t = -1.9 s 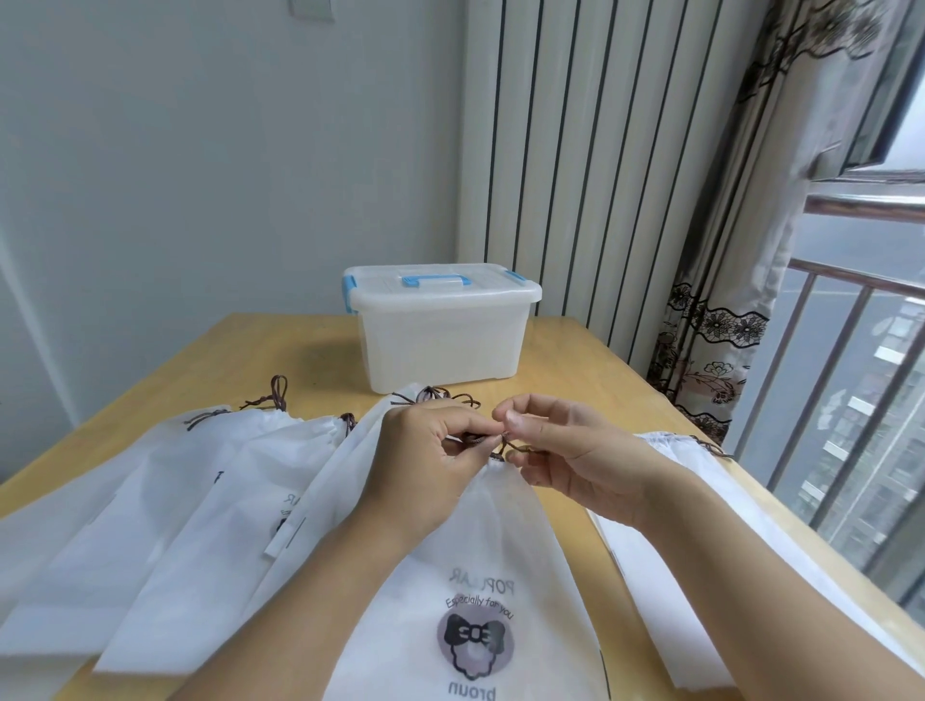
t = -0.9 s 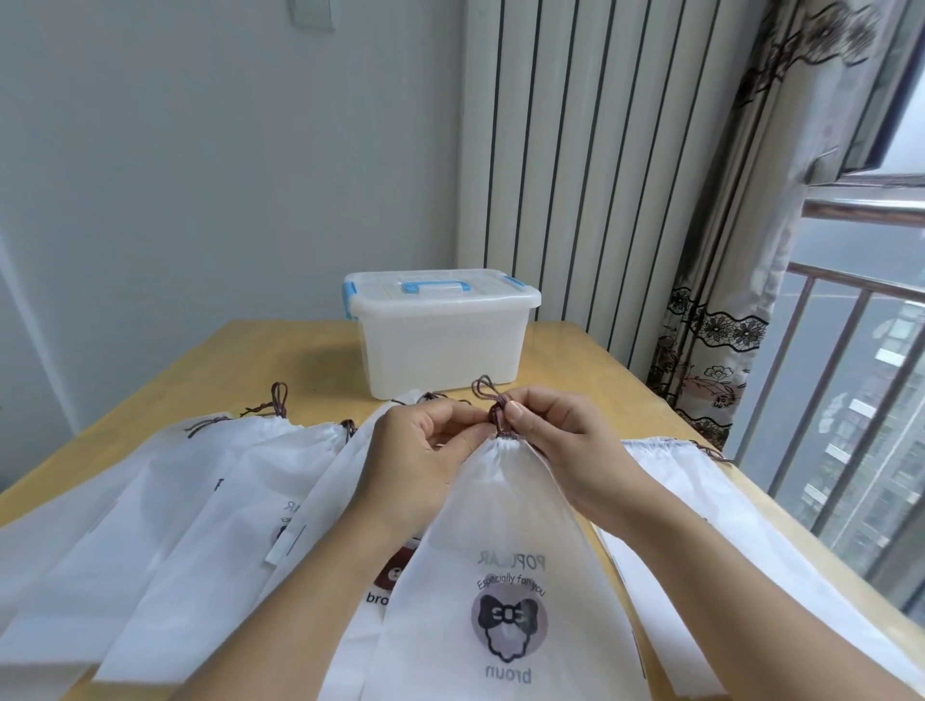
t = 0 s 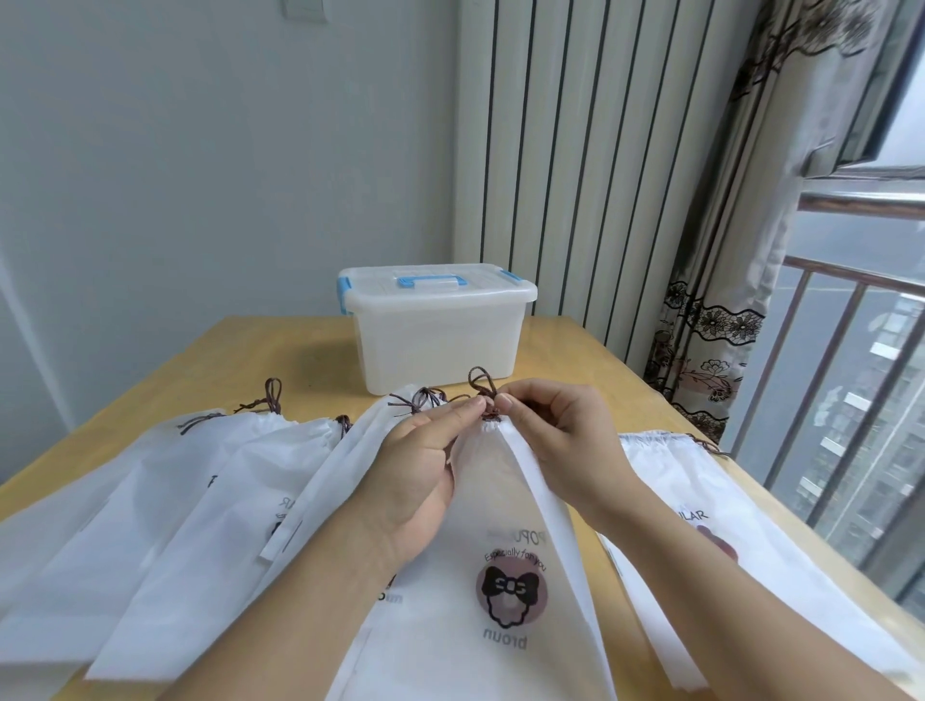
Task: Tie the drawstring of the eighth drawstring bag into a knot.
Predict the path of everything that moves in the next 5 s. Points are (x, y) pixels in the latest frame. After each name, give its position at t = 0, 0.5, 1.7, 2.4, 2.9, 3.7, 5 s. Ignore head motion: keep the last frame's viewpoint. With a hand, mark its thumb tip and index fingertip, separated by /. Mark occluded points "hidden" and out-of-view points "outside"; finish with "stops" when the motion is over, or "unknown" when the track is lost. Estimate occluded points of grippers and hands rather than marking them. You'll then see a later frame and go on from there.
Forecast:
white drawstring bag with black bow print: (499, 567) (494, 563) (471, 584) (512, 585) (468, 586) (468, 595) (516, 594)
left hand: (486, 404)/(507, 405) (479, 404)/(481, 401) (480, 416)/(494, 415) (502, 406)/(503, 443) (489, 423)/(495, 429) (463, 437)/(480, 428) (512, 510)/(531, 464)
right hand: (500, 399)/(486, 407) (514, 390)/(499, 409) (498, 415)/(493, 427) (496, 409)/(481, 408) (504, 407)/(503, 429) (510, 430)/(526, 440) (618, 451)/(613, 416)

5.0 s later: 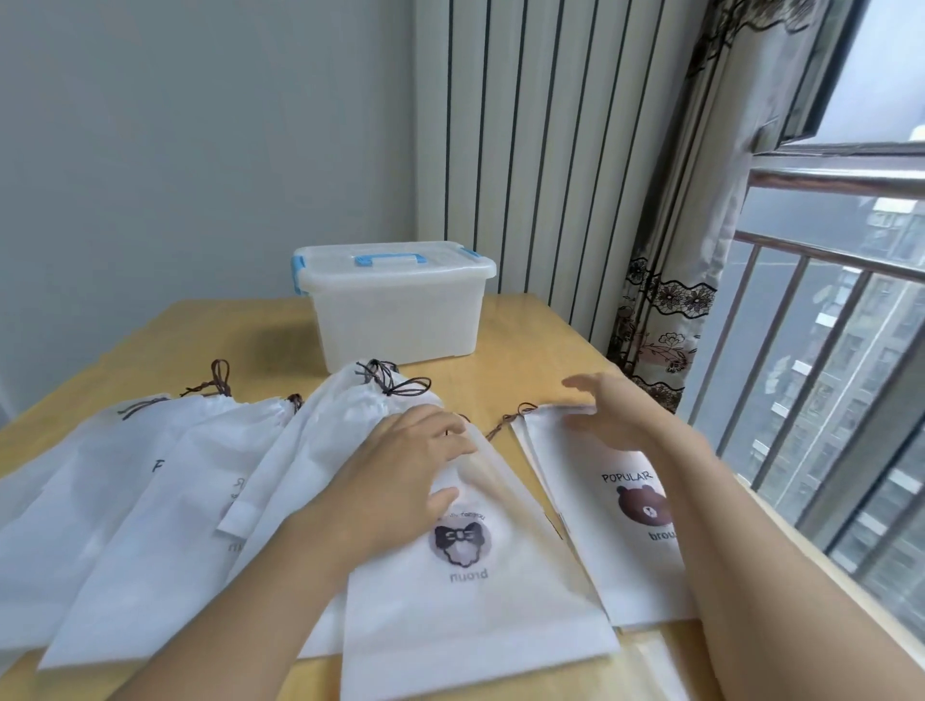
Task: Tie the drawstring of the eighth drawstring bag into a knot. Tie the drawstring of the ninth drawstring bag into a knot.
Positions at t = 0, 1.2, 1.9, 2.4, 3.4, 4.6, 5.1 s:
white drawstring bag with black bow print: (465, 556) (353, 580) (353, 580) (353, 580) (353, 580) hidden hidden
white drawstring bag with brown bear print: (636, 506) (511, 538) (509, 549) (486, 544) (436, 483) (438, 557) (439, 562)
left hand: (465, 480)/(484, 435) (449, 377)/(449, 387) (343, 331)/(372, 343) (392, 352)/(354, 408) (261, 313)/(261, 349) (418, 362)/(458, 370) (421, 361)/(458, 380)
right hand: (572, 420)/(568, 387) (452, 388)/(445, 391) (505, 353)/(543, 398) (507, 347)/(539, 395) (587, 305)/(595, 350) (449, 379)/(442, 364) (474, 361)/(461, 347)

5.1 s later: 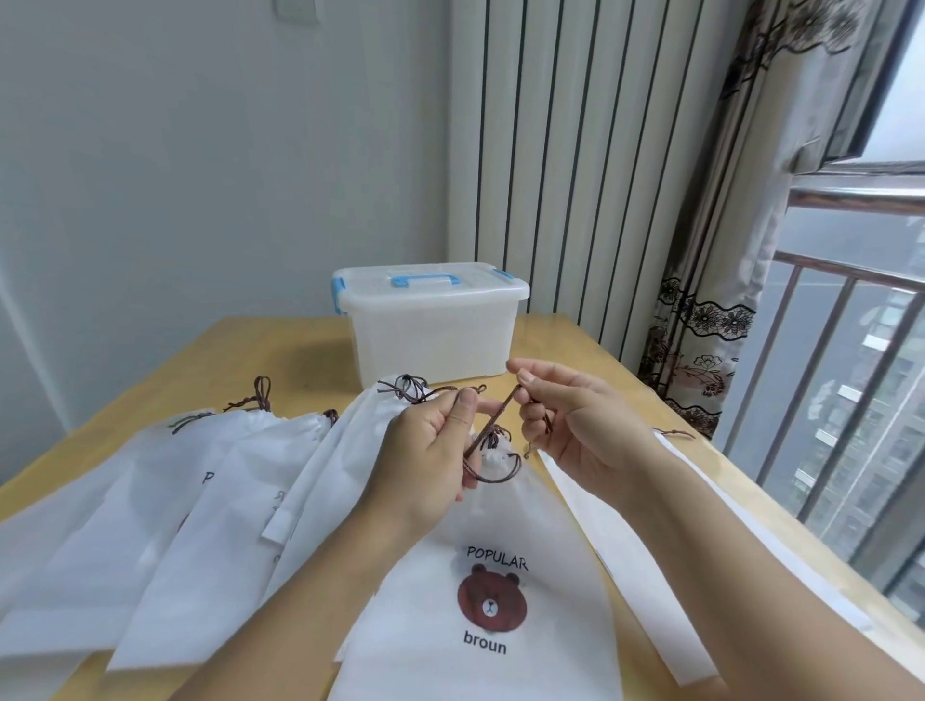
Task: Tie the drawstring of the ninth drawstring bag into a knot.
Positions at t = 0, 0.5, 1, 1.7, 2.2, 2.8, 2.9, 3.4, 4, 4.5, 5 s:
white drawstring bag with brown bear print: (488, 590) (489, 593) (492, 583) (487, 592) (492, 561) (487, 580) (476, 572) (498, 608) (513, 606) (520, 617) (522, 600)
left hand: (463, 384)/(499, 403) (447, 373)/(492, 366) (426, 354)/(456, 357) (452, 367)/(506, 370) (333, 374)/(355, 381) (474, 423)/(445, 464) (472, 389)/(461, 443) (477, 403)/(498, 440) (491, 415)/(500, 453) (495, 420)/(516, 447) (469, 402)/(501, 424)
right hand: (515, 384)/(501, 371) (538, 357)/(525, 344) (475, 411)/(484, 444) (515, 346)/(492, 411) (569, 363)/(554, 352) (512, 432)/(532, 454) (507, 426)/(526, 451) (484, 413)/(476, 393) (516, 385)/(522, 390) (500, 409)/(491, 413) (496, 404)/(488, 401)

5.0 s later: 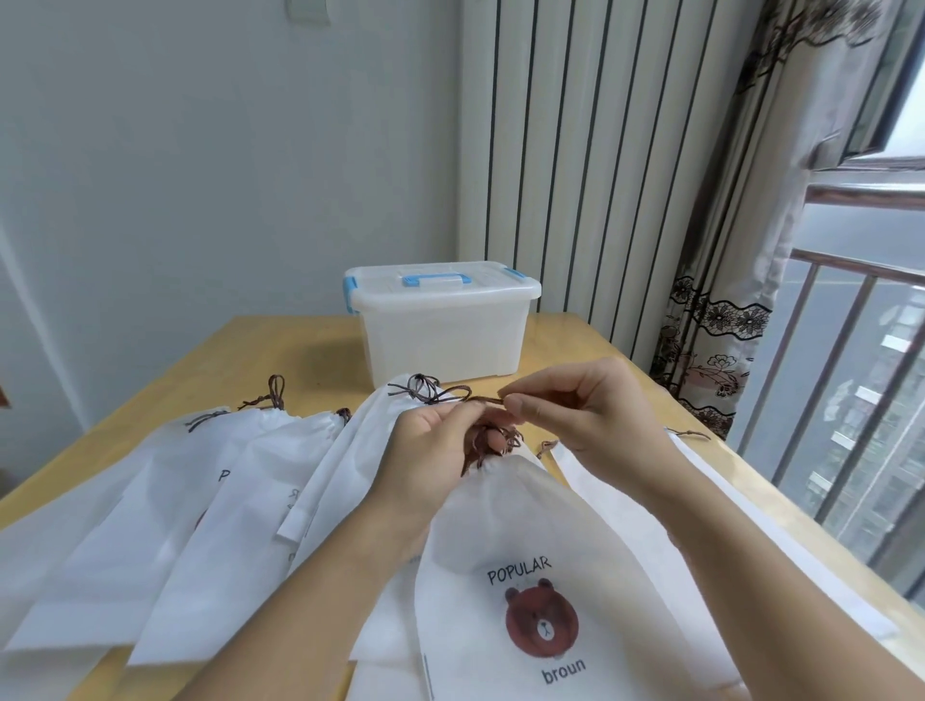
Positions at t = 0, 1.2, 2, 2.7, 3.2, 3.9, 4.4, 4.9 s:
white drawstring bag with brown bear print: (538, 601) (523, 583) (507, 571) (492, 588) stops
left hand: (483, 402)/(516, 424) (468, 400)/(487, 404) (465, 398)/(472, 392) (485, 415)/(491, 392) stops
right hand: (511, 404)/(503, 401) (500, 425)/(503, 426) (480, 414)/(492, 431) (482, 434)/(491, 400) (492, 431)/(481, 409) (502, 441)/(510, 445) (480, 436)/(489, 425) (481, 418)/(499, 435)

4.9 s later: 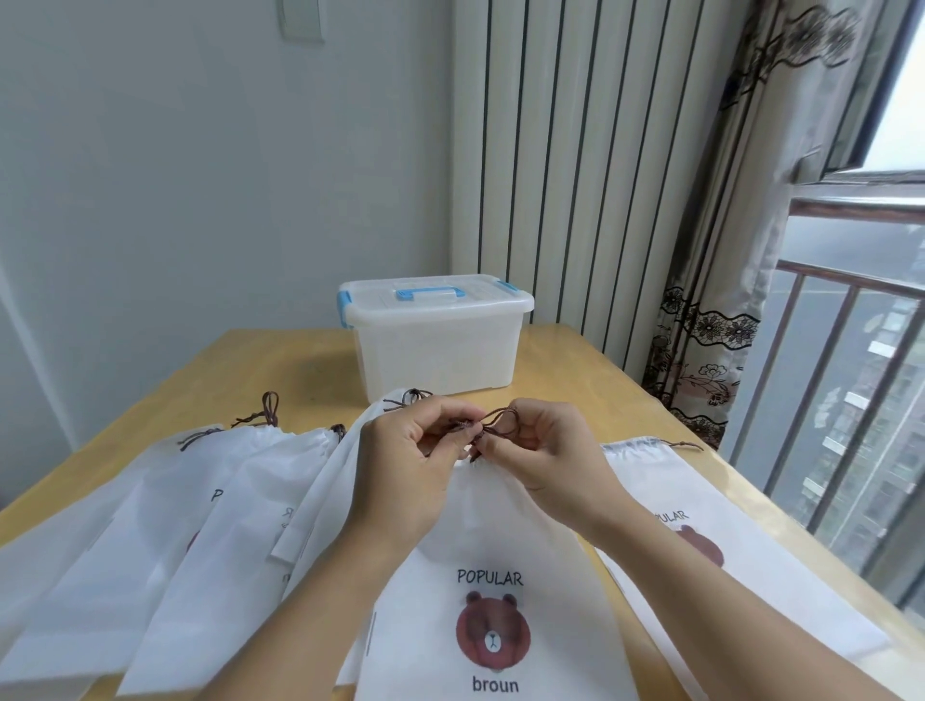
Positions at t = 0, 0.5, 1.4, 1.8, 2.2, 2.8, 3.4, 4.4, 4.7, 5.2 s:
white drawstring bag with brown bear print: (491, 610) (501, 616) (510, 613) (508, 613) (510, 616) (509, 615) (511, 609) (516, 593) (529, 577) (508, 606)
left hand: (472, 425)/(483, 415) (483, 433)/(487, 411) (477, 438)/(484, 427) (475, 435)/(482, 424) (473, 435)/(481, 424) (482, 432)/(487, 418) (495, 438)/(500, 422) (483, 430)/(483, 411) (469, 424)/(468, 408) (486, 428)/(484, 412)
right hand: (476, 433)/(494, 451) (489, 450)/(467, 435) (503, 431)/(505, 437) (496, 444)/(488, 445) (494, 430)/(480, 448) (480, 453)/(491, 465) (491, 441)/(482, 395) (513, 411)/(503, 392) (520, 408)/(505, 385) (488, 450)/(483, 449)

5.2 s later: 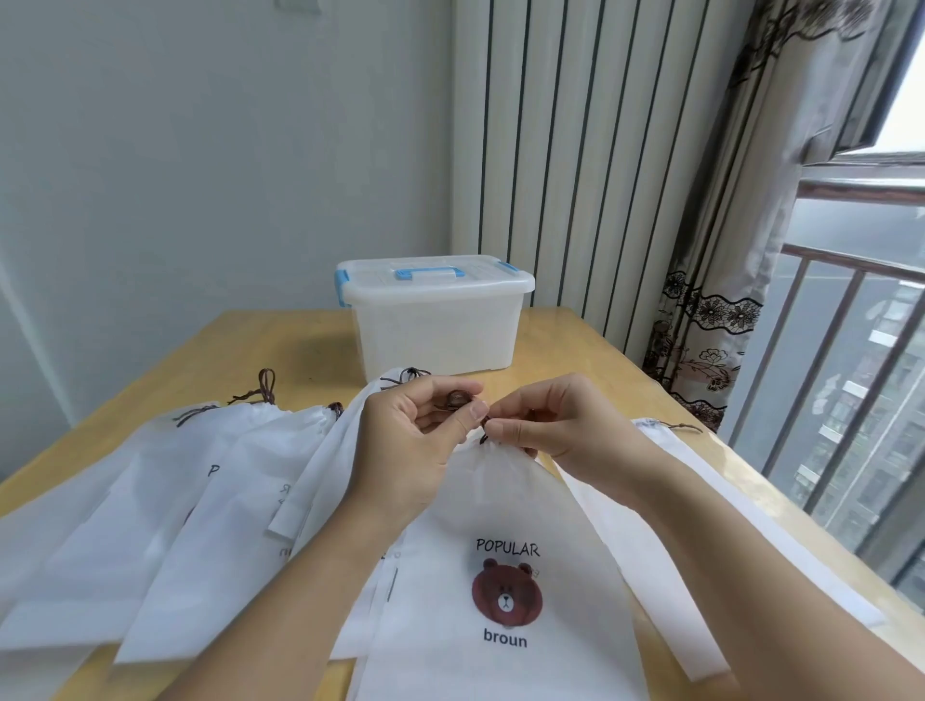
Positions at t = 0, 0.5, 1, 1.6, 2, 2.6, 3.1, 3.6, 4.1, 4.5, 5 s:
white drawstring bag with brown bear print: (504, 581) (492, 571) (500, 578) (506, 574) (503, 574) (491, 579) (490, 573) (504, 573) (485, 572) (478, 563) (497, 571)
left hand: (484, 406)/(483, 389) (495, 423)/(485, 395) (472, 389)/(472, 368) (458, 397)/(450, 392) (493, 404)/(491, 397) (474, 407)/(481, 407) (474, 409)/(464, 387) (472, 407)/(480, 399) (496, 404)/(492, 416) (469, 386)/(477, 399) (450, 395)/(464, 404)
right hand: (487, 427)/(482, 427) (489, 405)/(496, 437) (493, 395)/(494, 428) (487, 388)/(483, 417) (487, 389)/(485, 420) (490, 400)/(497, 415) (484, 404)/(486, 426) (490, 384)/(489, 416) (492, 395)/(493, 428) (492, 384)/(495, 417) (498, 387)/(500, 422)

